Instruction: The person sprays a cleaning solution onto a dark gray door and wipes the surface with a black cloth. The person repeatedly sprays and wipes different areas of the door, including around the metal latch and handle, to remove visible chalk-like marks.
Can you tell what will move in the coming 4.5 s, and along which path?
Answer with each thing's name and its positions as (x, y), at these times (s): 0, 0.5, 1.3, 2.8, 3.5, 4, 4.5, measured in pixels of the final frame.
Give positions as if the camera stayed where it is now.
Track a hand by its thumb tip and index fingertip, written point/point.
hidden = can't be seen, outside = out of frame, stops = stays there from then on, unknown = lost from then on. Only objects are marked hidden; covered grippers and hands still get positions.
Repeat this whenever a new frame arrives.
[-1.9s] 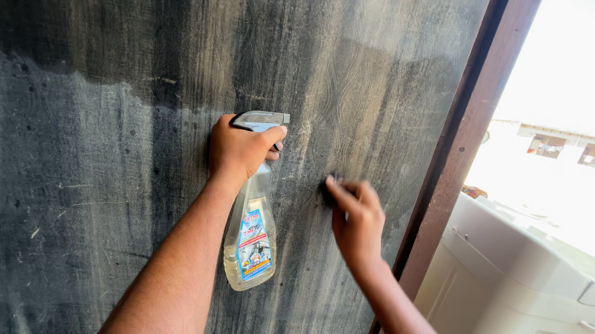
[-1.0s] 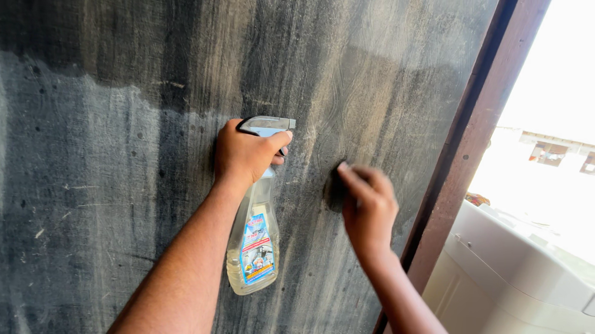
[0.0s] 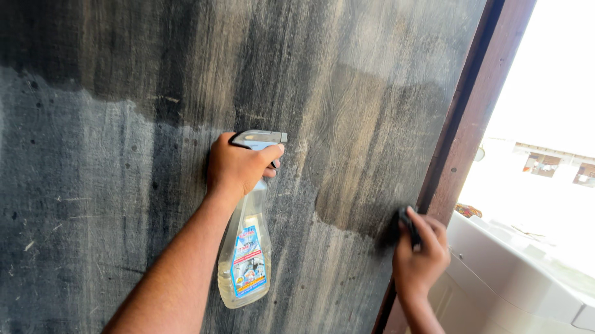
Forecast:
small black cloth: (407, 224) (376, 226) (343, 191) (322, 150) (276, 187) (278, 211) (284, 204)
left hand: (279, 147)/(275, 150) (279, 146)/(275, 148) (278, 145)/(273, 149) (275, 143)/(271, 149) (266, 144)/(263, 150) (270, 146)/(268, 152) (273, 148)/(269, 152)
right hand: (403, 222)/(409, 207) (378, 223)/(380, 206) (342, 195)/(340, 178) (320, 150)/(320, 135) (288, 199)/(278, 178) (295, 221)/(279, 200) (296, 214)/(277, 197)

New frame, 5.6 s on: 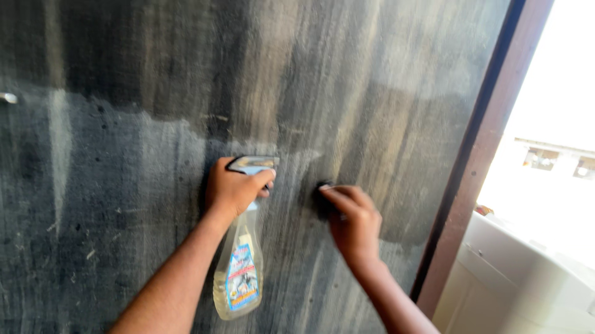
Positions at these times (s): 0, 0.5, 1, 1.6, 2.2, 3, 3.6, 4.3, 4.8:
small black cloth: (325, 198) (328, 180) (327, 165) (307, 150) (381, 173) (427, 207) (346, 209) (330, 222) (297, 214)
right hand: (329, 198)/(322, 182) (329, 181)/(326, 169) (333, 171)/(326, 152) (310, 158)/(305, 139) (380, 170)/(383, 155) (425, 201)/(431, 187) (353, 215)/(352, 199) (333, 223)/(332, 206) (304, 220)/(298, 201)

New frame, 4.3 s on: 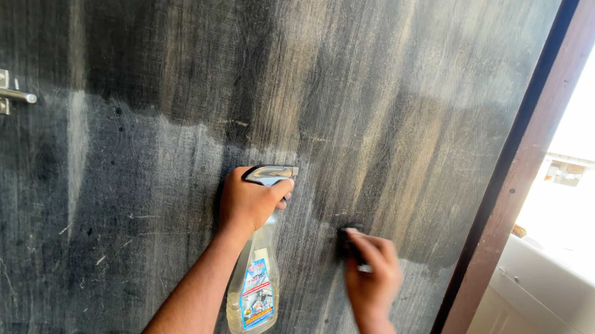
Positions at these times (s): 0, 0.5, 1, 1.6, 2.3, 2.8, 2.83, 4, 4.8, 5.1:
clear spray bottle with black trigger: (259, 250) (258, 253) (258, 255) (260, 251) (259, 251) (260, 253) (260, 253) (264, 255) (278, 316) (274, 317)
small black cloth: (350, 242) (315, 231) (311, 215) (330, 215) (325, 172) (341, 190) (338, 198) (299, 228) hidden hidden
left hand: (290, 181)/(288, 182) (290, 183)/(289, 182) (289, 184)/(287, 185) (290, 182)/(290, 183) (290, 184)/(288, 188) (289, 184)/(288, 185) (289, 184)/(288, 184) (289, 185)/(289, 187) (292, 206)/(277, 210) (324, 219)/(292, 217)
right hand: (352, 244)/(353, 225) (322, 238)/(318, 217) (320, 227)/(314, 205) (328, 217)/(329, 201) (326, 180)/(327, 162) (337, 191)/(338, 172) (331, 200)/(331, 180) (300, 231)/(304, 214) (276, 275)/(281, 223) (288, 257)/(285, 236)

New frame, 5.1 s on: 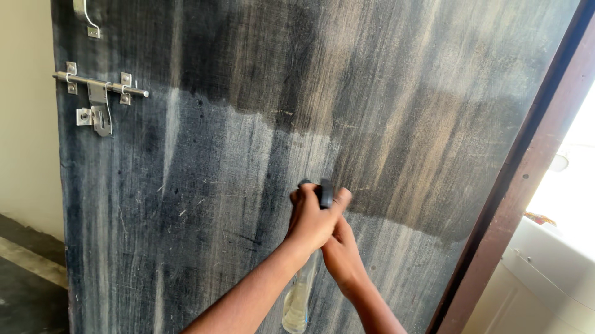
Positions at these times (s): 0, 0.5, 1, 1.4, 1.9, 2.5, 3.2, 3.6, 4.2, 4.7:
clear spray bottle with black trigger: (305, 267) (348, 256) (334, 258) (362, 242) (407, 224) (402, 220) (401, 228) stops
small black cloth: hidden (266, 181) (228, 177) (251, 179) (323, 182) (310, 163) (321, 188) (318, 190) (334, 171) (334, 163)
left hand: (346, 194)/(321, 193) (277, 185)/(266, 191) (237, 183)/(229, 184) (264, 182)/(251, 186) (319, 183)/(329, 175) (313, 174)/(323, 163) (323, 190)/(328, 184) (323, 196)/(333, 185) (331, 176)/(340, 170) (338, 166)/(345, 158)
right hand: (316, 222)/(315, 208) (350, 210)/(352, 206) (326, 212)/(323, 214) (370, 194)/(362, 195) (414, 174)/(405, 175) (411, 174)/(402, 175) (408, 179)/(400, 178) stops

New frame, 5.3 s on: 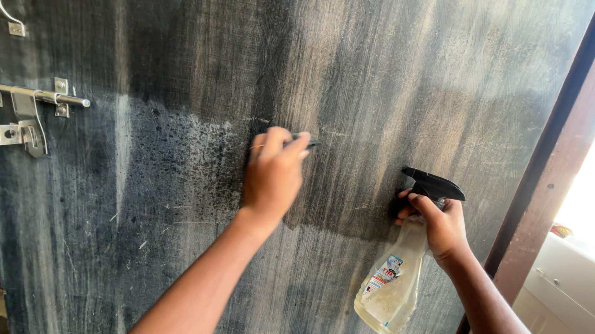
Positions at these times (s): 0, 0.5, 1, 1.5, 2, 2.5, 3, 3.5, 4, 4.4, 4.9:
clear spray bottle with black trigger: (406, 252) (404, 250) (404, 249) (403, 248) (403, 248) (403, 250) (403, 249) (403, 248) (402, 247) (401, 246) (360, 247)
small black cloth: (301, 143) (271, 135) (270, 145) (262, 147) (252, 165) (251, 170) (259, 166) (275, 139) (287, 116) (319, 125) (268, 159)
left hand: (302, 151)/(307, 142) (277, 143)/(280, 133) (275, 150)/(276, 142) (266, 152)/(266, 145) (254, 174)/(255, 166) (256, 179)/(258, 174) (264, 175)/(264, 166) (280, 149)/(278, 143) (292, 128)/(291, 120) (319, 131)/(321, 124) (272, 168)/(274, 154)
right hand: (415, 197)/(404, 196) (412, 196)/(402, 195) (412, 196)/(402, 195) (412, 195)/(402, 194) (413, 196)/(403, 195) (413, 197)/(403, 195) (411, 197)/(401, 196) (411, 197)/(401, 196) (410, 195)/(400, 194) (409, 195)/(399, 193) (360, 191)/(354, 188)

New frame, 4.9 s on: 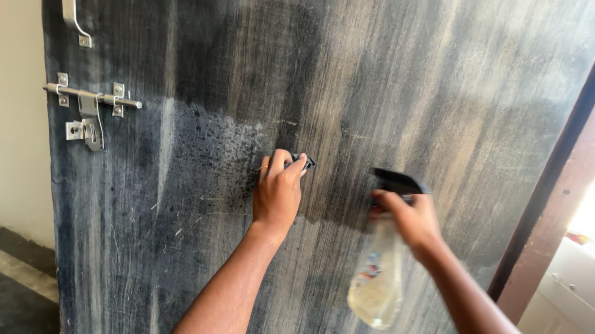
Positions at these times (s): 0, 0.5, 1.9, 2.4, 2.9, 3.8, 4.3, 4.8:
clear spray bottle with black trigger: (384, 249) (356, 243) stops
small black cloth: (299, 162) (291, 189) (246, 135) (249, 146) (246, 151) (246, 154) (245, 166) (244, 172)
left hand: (303, 170)/(305, 158) (287, 195)/(299, 184) (251, 141)/(249, 132) (250, 153)/(250, 144) (248, 158)/(247, 147) (248, 166)/(249, 156) (249, 177)/(248, 167) (248, 181)/(245, 170)
right hand: (386, 195)/(380, 192) (360, 184)/(354, 191) stops

